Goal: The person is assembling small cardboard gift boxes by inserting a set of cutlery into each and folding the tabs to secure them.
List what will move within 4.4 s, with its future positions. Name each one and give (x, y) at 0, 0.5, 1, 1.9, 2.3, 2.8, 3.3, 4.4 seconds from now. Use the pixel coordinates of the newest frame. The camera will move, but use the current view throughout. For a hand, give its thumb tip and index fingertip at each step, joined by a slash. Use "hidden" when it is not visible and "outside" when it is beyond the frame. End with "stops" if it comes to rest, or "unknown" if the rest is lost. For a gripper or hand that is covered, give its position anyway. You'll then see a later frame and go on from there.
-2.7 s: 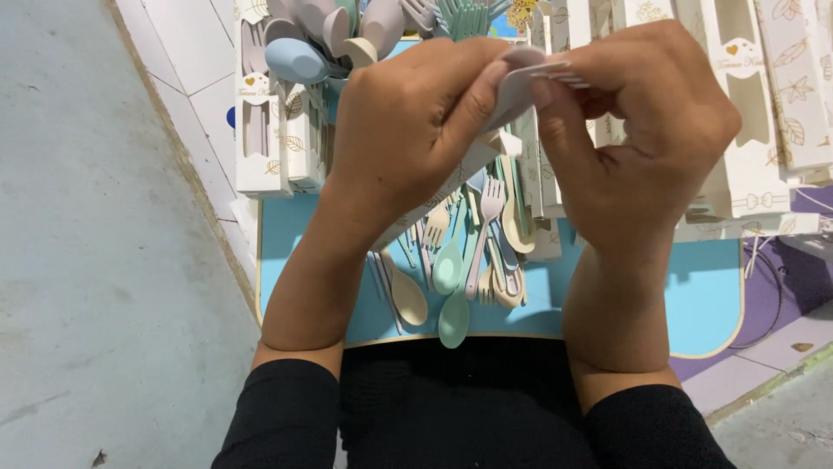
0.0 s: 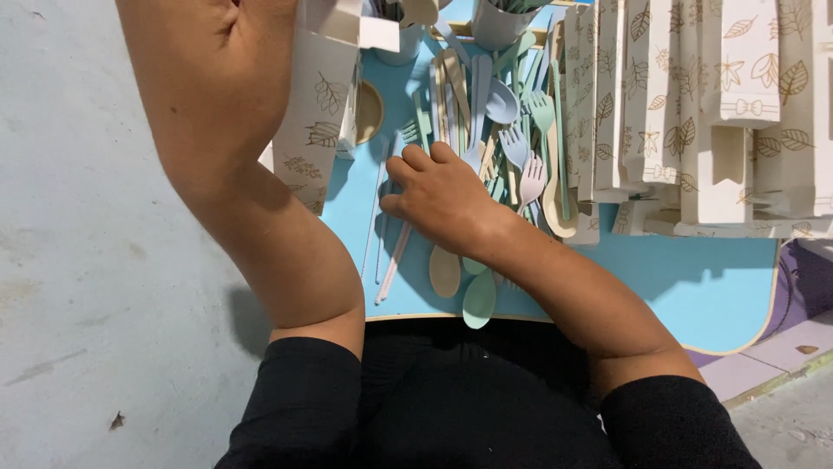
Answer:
white leaf-patterned gift box with window: hidden hidden (416, 106) (575, 85) (551, 103) (604, 45) (609, 127) (570, 141)
pale pink spoon and fork set: hidden hidden hidden outside (685, 76) outside (795, 29) hidden
pale pink chopsticks: (396, 254) (389, 255) (510, 78) (819, 26) (728, 157) outside outside outside
right hand: (414, 199)/(402, 209) (410, 199)/(403, 209) (492, 155)/(529, 73) (724, 17)/(682, 5) (715, 25)/(714, 38) outside outside/(775, 43) (831, 30)/(730, 14)

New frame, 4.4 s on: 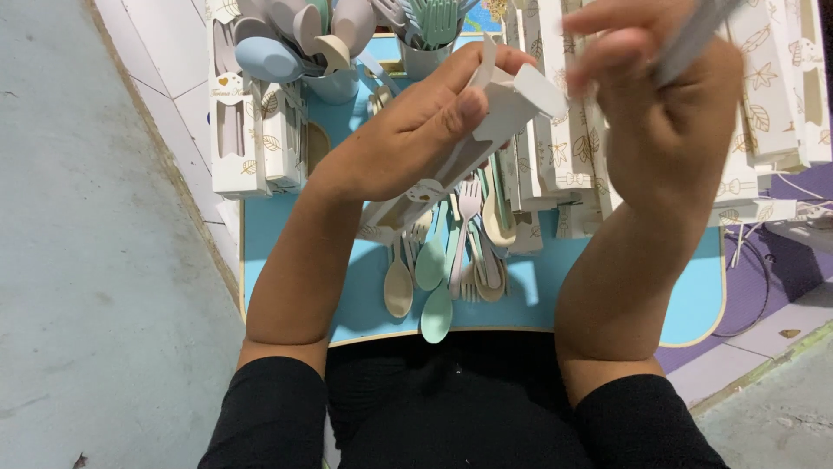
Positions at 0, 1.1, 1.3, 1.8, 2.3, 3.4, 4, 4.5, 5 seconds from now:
white leaf-patterned gift box with window: (449, 159) (370, 143) (383, 160) (393, 129) (376, 156) (397, 199) (405, 204) (425, 192) (422, 208)
pale pink spoon and fork set: hidden hidden hidden (430, 137) hidden hidden hidden (443, 197) (439, 219)
pale pink chopsticks: (696, 36) (562, 154) (471, 147) (559, 123) (529, 159) hidden hidden hidden hidden
left hand: (483, 108)/(528, 80) (478, 148)/(486, 132) (485, 167)/(474, 143) (440, 114)/(441, 102) (491, 174)/(479, 149) (464, 227)/(459, 207) (481, 237)/(463, 207) (422, 190)/(471, 165) (429, 189)/(458, 183)
right hand: (618, 50)/(573, 39) (581, 132)/(557, 106) (491, 139)/(470, 93) (595, 151)/(572, 118) (510, 182)/(527, 101) (473, 209)/(473, 161) (467, 189)/(465, 174) (478, 175)/(485, 170) (513, 190)/(485, 185)

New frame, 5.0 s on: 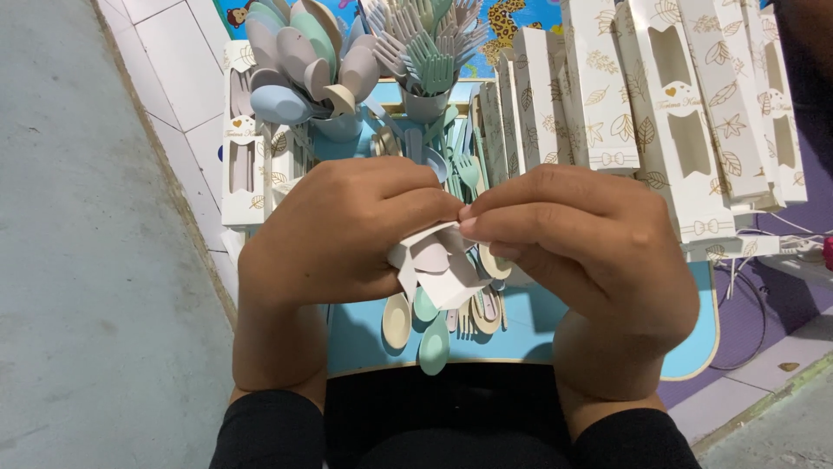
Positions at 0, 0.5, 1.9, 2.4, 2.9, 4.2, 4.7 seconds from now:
white leaf-patterned gift box with window: (414, 248) (415, 247) (407, 180) (459, 168) (428, 189) (639, 95) (625, 120)
pale pink spoon and fork set: (431, 257) (438, 256) hidden hidden hidden (638, 113) (632, 127)
left hand: (422, 229)/(447, 223) (416, 254)/(427, 234) (415, 188)/(411, 136) (412, 172)/(399, 154) (379, 176)/(329, 162) (463, 281)/(477, 111) (509, 248)/(550, 221)
right hand: (496, 234)/(471, 229) (457, 219)/(461, 231) (411, 211)/(481, 101) (447, 183)/(485, 101) (415, 214)/(431, 139) (648, 71)/(772, 1) (721, 66)/(682, 16)

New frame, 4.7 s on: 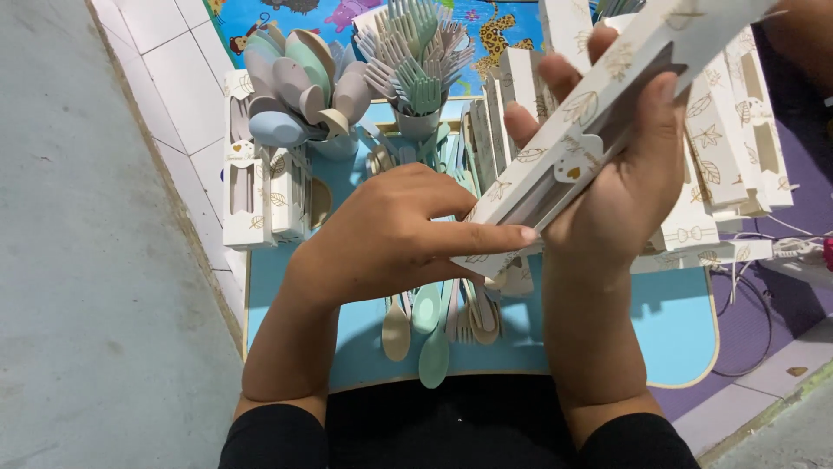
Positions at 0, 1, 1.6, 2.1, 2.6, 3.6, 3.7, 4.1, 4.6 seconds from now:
white leaf-patterned gift box with window: (592, 137) (444, 185) (423, 194) (435, 179) (425, 186) (420, 205) (421, 185) (418, 159) (396, 172)
pale pink spoon and fork set: (599, 143) (447, 197) hidden hidden hidden hidden hidden hidden hidden
left hand: (493, 261)/(526, 234) (410, 175)/(403, 107) (381, 185)/(378, 160) (377, 183)/(352, 88) (370, 181)/(347, 103) (370, 209)/(433, 126) (379, 205)/(434, 108) (435, 180)/(451, 103) (464, 195)/(460, 125)
right hand: (673, 87)/(641, 39) (436, 191)/(475, 94) (420, 211)/(420, 132) (420, 186)/(442, 89) (407, 193)/(413, 158) (417, 232)/(461, 123) (420, 213)/(462, 104) (486, 177)/(487, 73) (479, 187)/(481, 122)

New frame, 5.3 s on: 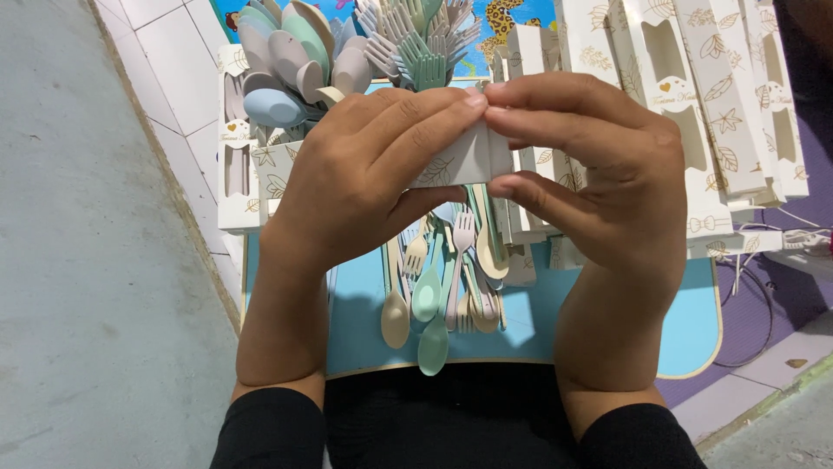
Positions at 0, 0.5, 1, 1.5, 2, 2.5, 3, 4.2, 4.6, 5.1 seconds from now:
white leaf-patterned gift box with window: (391, 159) (418, 156) (421, 158) (427, 153) (440, 228) (460, 236) (463, 237) (455, 256) (455, 251) (457, 238)
left hand: (472, 190)/(477, 106) (476, 175)/(460, 98) (461, 175)/(445, 77) (462, 164)/(446, 70) (433, 184)/(428, 132) (437, 175)/(432, 145) (432, 182)/(428, 158) (379, 174)/(413, 179) (386, 157)/(404, 155) (398, 152)/(423, 149)
right hand: (485, 182)/(494, 117) (454, 196)/(461, 109) (461, 171)/(457, 120) (453, 163)/(460, 104) (488, 172)/(475, 135) (483, 156)/(482, 135) (479, 162)/(477, 143) (441, 167)/(442, 156) (445, 155)/(450, 138) (457, 149)/(463, 141)

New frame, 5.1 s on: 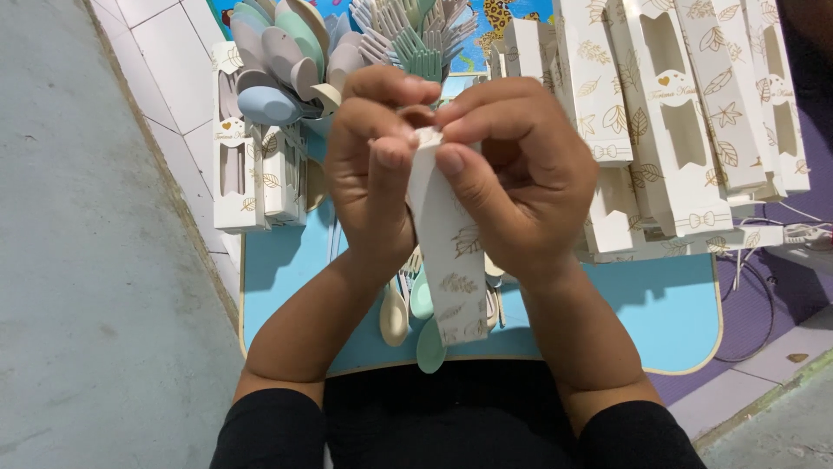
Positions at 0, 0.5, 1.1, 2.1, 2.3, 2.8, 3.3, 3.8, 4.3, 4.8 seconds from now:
white leaf-patterned gift box with window: (450, 234) (486, 146) (190, 138) (229, 163) (239, 161) (309, 180) (325, 174) (322, 146) (412, 169) (443, 143)
pale pink spoon and fork set: hidden hidden (190, 132) (216, 150) (226, 148) (302, 158) (318, 156) (316, 133) (413, 182) (456, 151)
left hand: (388, 147)/(416, 144) (496, 181)/(479, 51) (124, 110)/(88, 48) (74, 93)/(126, 12) (78, 89)/(110, 20) (184, 68)/(195, 24) (213, 67)/(224, 24) (242, 59)/(193, 8) (406, 117)/(387, 14) (415, 226)/(435, 105)
right hand: (449, 144)/(456, 136) (493, 103)/(498, 66) (332, 216)/(313, 165) (338, 324)/(312, 211) (344, 336)/(309, 221) (351, 375)/(293, 255) (348, 373)/(299, 258) (385, 306)/(335, 207) (424, 170)/(452, 38) (521, 94)/(578, 33)

